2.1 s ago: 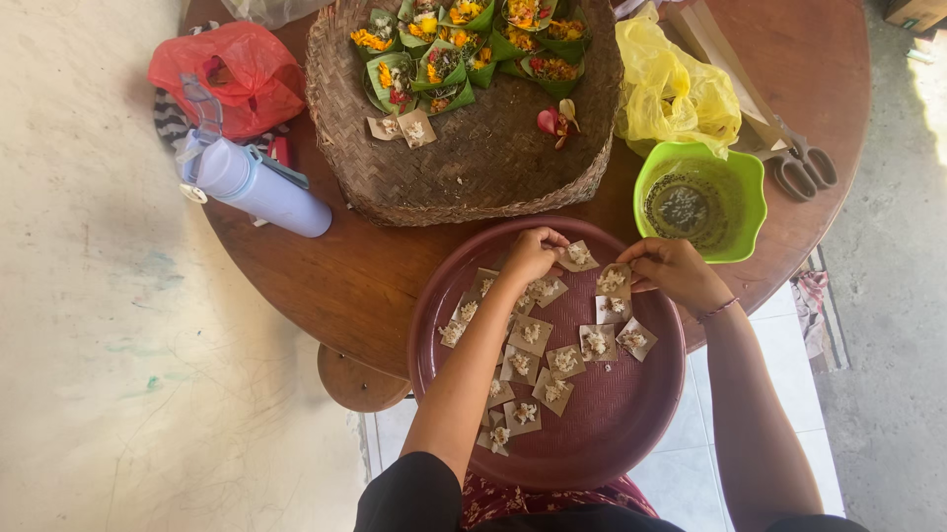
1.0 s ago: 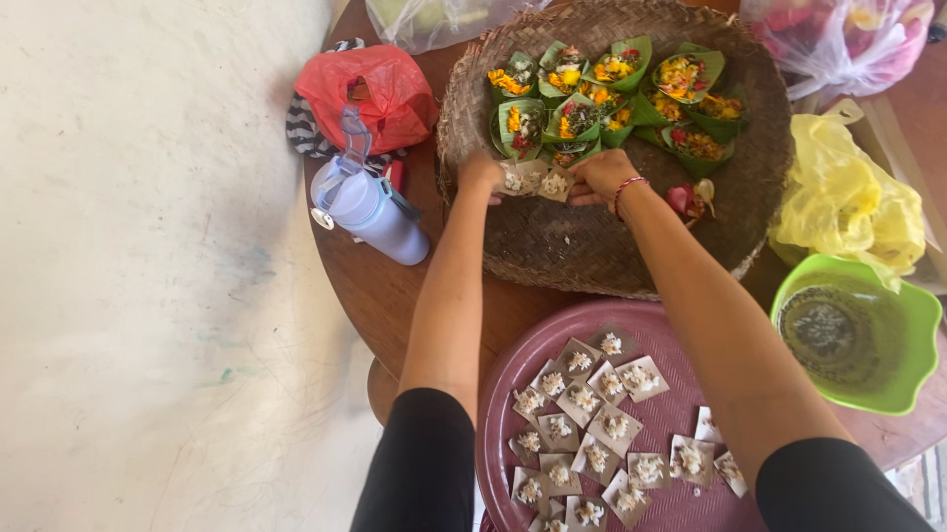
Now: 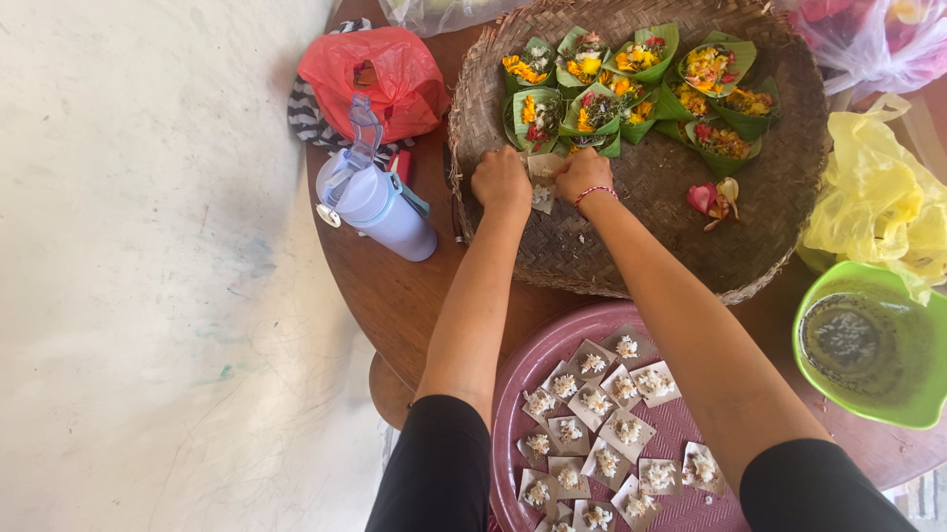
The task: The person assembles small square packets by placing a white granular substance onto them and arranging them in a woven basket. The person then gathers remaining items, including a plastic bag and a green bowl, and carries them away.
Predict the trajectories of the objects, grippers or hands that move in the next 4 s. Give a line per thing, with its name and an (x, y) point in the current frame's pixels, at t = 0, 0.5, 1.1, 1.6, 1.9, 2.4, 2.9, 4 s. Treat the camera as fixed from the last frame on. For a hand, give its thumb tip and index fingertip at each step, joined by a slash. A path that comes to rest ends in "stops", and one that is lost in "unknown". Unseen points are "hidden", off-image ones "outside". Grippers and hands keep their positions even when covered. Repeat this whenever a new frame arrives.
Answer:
brown paper square with rice: (656, 383) (656, 383) (656, 383) (656, 383) (664, 388) (668, 381) (680, 391) (520, 190)
brown paper square with rice: (725, 439) (725, 439) (725, 439) (725, 439) (725, 439) (721, 427) (719, 438) (540, 225)
left hand: (510, 164)/(506, 164) (605, 201)/(606, 183) (630, 391)/(640, 370) (640, 363)/(652, 341) (649, 369)/(656, 350) (654, 368)/(659, 364) (667, 374)/(672, 376) (504, 193)/(505, 186)
right hand: (562, 181)/(556, 175) (699, 184)/(685, 170) (708, 419)/(698, 402) (781, 434)/(764, 427) (767, 437)/(769, 426) (753, 430)/(750, 421) (753, 435)/(743, 425) (561, 213)/(553, 210)

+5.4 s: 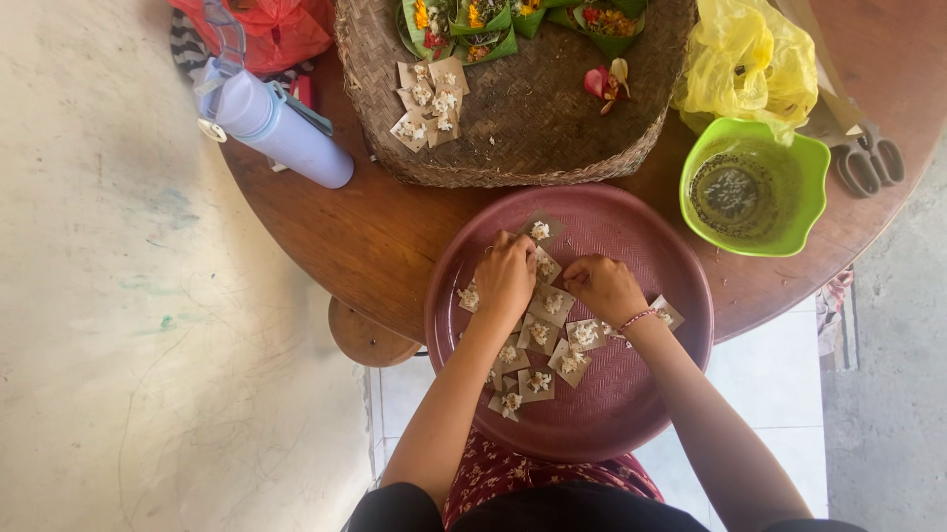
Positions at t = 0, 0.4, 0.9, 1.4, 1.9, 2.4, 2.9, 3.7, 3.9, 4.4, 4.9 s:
brown paper square with rice: (546, 266) (546, 266) (544, 263) (538, 261) (428, 116) (429, 103) (425, 123) (420, 155) stops
brown paper square with rice: (552, 304) (552, 304) (555, 299) (579, 282) (505, 115) (459, 154) (449, 156) stops
left hand: (531, 259)/(528, 252) (538, 255)/(528, 250) (533, 254)/(533, 245) (526, 248)/(527, 246) (414, 99)/(413, 97) (413, 116)/(419, 124) (414, 118)/(419, 125) (511, 246)/(516, 234) (502, 236)/(511, 224) (505, 233)/(510, 220) (504, 242)/(513, 234)
right hand: (571, 287)/(569, 278) (570, 299)/(572, 291) (574, 297)/(573, 287) (599, 273)/(594, 274) (528, 105)/(525, 107) (460, 124)/(477, 143) (460, 131)/(469, 120) (555, 259)/(554, 250) (548, 279)/(546, 269) (544, 285)/(547, 276) (552, 281)/(552, 276)

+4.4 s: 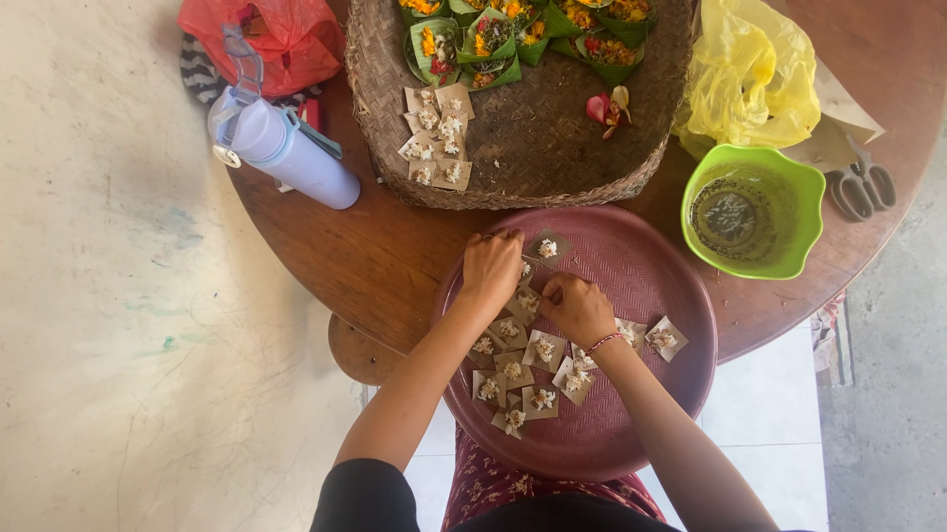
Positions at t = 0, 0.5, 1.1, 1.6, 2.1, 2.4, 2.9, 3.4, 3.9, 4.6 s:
brown paper square with rice: (525, 269) (520, 271) (520, 270) (440, 159) (448, 95) (462, 104) (466, 117) (471, 131) (475, 147) (475, 147)
brown paper square with rice: (525, 303) (534, 304) (558, 298) (525, 145) (486, 99) (480, 94) (477, 92) (476, 102) (476, 112) (476, 112)
left hand: (506, 252)/(511, 238) (504, 260)/(513, 253) (516, 252)/(520, 251) (425, 138)/(427, 135) (427, 82)/(429, 80) (442, 96)/(448, 95) (456, 112)/(461, 106) (482, 95)/(468, 99) (480, 282)/(477, 276) (486, 297)/(478, 288)
right hand: (545, 305)/(548, 296) (552, 301)/(552, 295) (580, 292)/(575, 294) (554, 131)/(549, 134) (505, 100)/(505, 105) (497, 97)/(494, 104) (487, 103)/(495, 120) (519, 94)/(524, 91) (533, 316)/(530, 309) (563, 256)/(571, 248)

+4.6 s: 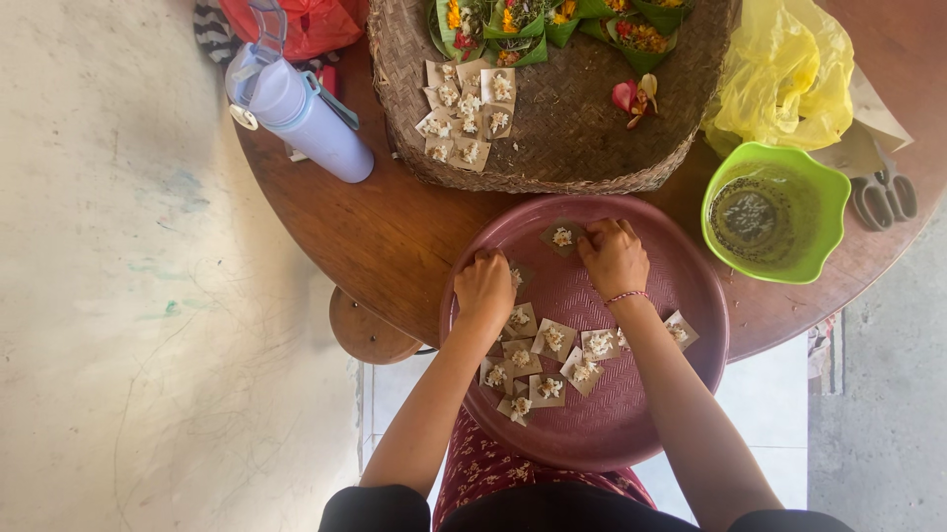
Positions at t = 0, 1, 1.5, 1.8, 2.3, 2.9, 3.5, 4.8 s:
brown paper square with rice: (516, 276) (517, 280) (519, 274) (520, 254) (496, 222) (491, 129) (501, 171) (494, 166)
brown paper square with rice: (562, 236) (565, 241) (574, 245) (558, 204) (508, 140) (515, 139) (511, 140) (507, 145)
left hand: (500, 280)/(493, 270) (510, 275)/(506, 267) (504, 270)/(508, 270) (502, 246)/(508, 248) (477, 204)/(488, 203) (473, 111)/(481, 114) (492, 153)/(487, 148) (472, 277)/(484, 262)
right hand: (583, 241)/(592, 234) (585, 236)/(582, 229) (599, 240)/(594, 241) (589, 194)/(579, 195) (523, 121)/(522, 127) (531, 110)/(524, 115) (518, 152)/(519, 152) (534, 300)/(528, 296)

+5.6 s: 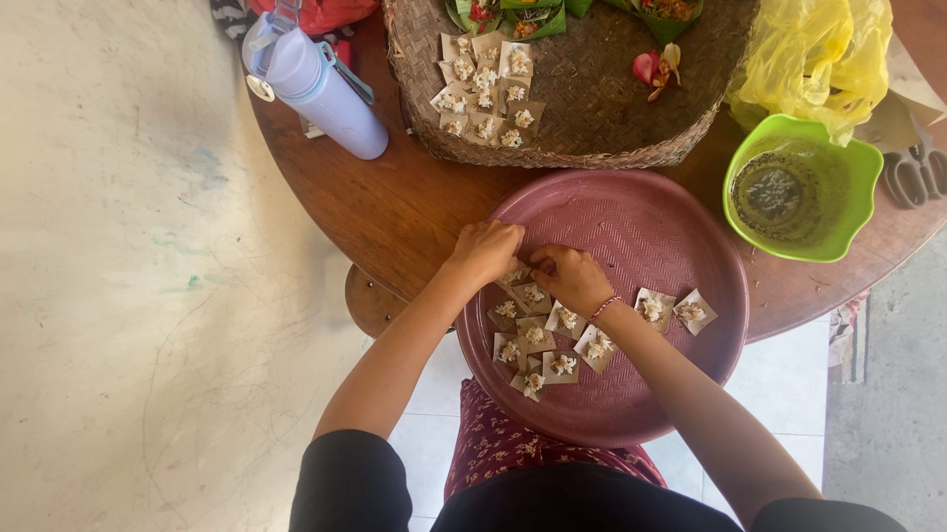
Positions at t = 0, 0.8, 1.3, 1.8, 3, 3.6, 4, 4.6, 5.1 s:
brown paper square with rice: (513, 273) (524, 269) (532, 251) (518, 257) (509, 236) (509, 158) (523, 167) (466, 77) (460, 58)
brown paper square with rice: (533, 297) (533, 297) (533, 297) (533, 297) (533, 297) (533, 297) (546, 287) (553, 216) (511, 134)
left hand: (510, 263)/(508, 247) (518, 246)/(521, 239) (516, 258)/(532, 246) (504, 270)/(513, 251) (494, 244)/(509, 224) (488, 179)/(507, 145) (501, 177)/(513, 148) (446, 92)/(458, 63) (440, 65)/(463, 41)
right hand: (537, 277)/(535, 261) (540, 258)/(535, 258) (551, 244)/(545, 242) (554, 306)/(563, 306) (552, 302)/(563, 293) (560, 290)/(566, 284) (558, 286)/(560, 269) (568, 191)/(556, 199) (521, 112)/(514, 112)

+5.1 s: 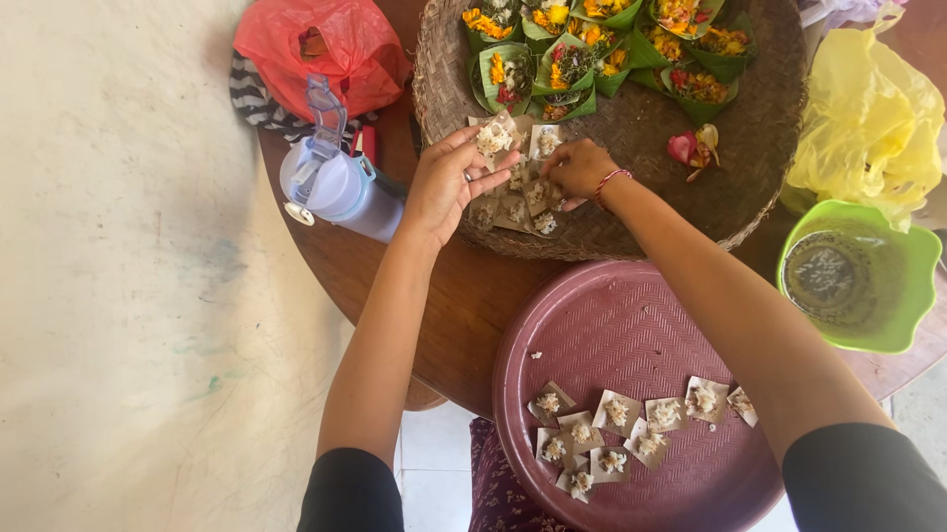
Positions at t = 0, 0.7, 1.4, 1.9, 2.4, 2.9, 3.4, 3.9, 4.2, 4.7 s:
brown paper square with rice: (496, 139) (515, 137) (532, 158) (527, 160) (527, 160) (527, 160) (527, 160) (527, 160) hidden hidden
brown paper square with rice: (549, 402) (549, 402) (549, 402) (549, 402) (549, 402) (549, 402) (572, 419) (587, 347) (534, 185) (499, 158)
left hand: (480, 154)/(500, 126) (500, 156)/(516, 140) (510, 148)/(501, 149) (548, 233)/(553, 221) (557, 388)/(551, 378) (549, 411)/(554, 382) (561, 407)/(557, 390) (525, 339)/(557, 339) (521, 316)/(552, 316) (526, 311)/(544, 309)
right hand: (552, 179)/(543, 178) (537, 128)/(530, 122) (553, 155)/(552, 152) (599, 194)/(598, 181) (574, 407)/(572, 386) (579, 413)/(573, 403) (581, 407)/(578, 398) (605, 324)/(600, 324) (555, 170)/(552, 173) (513, 160)/(515, 157)

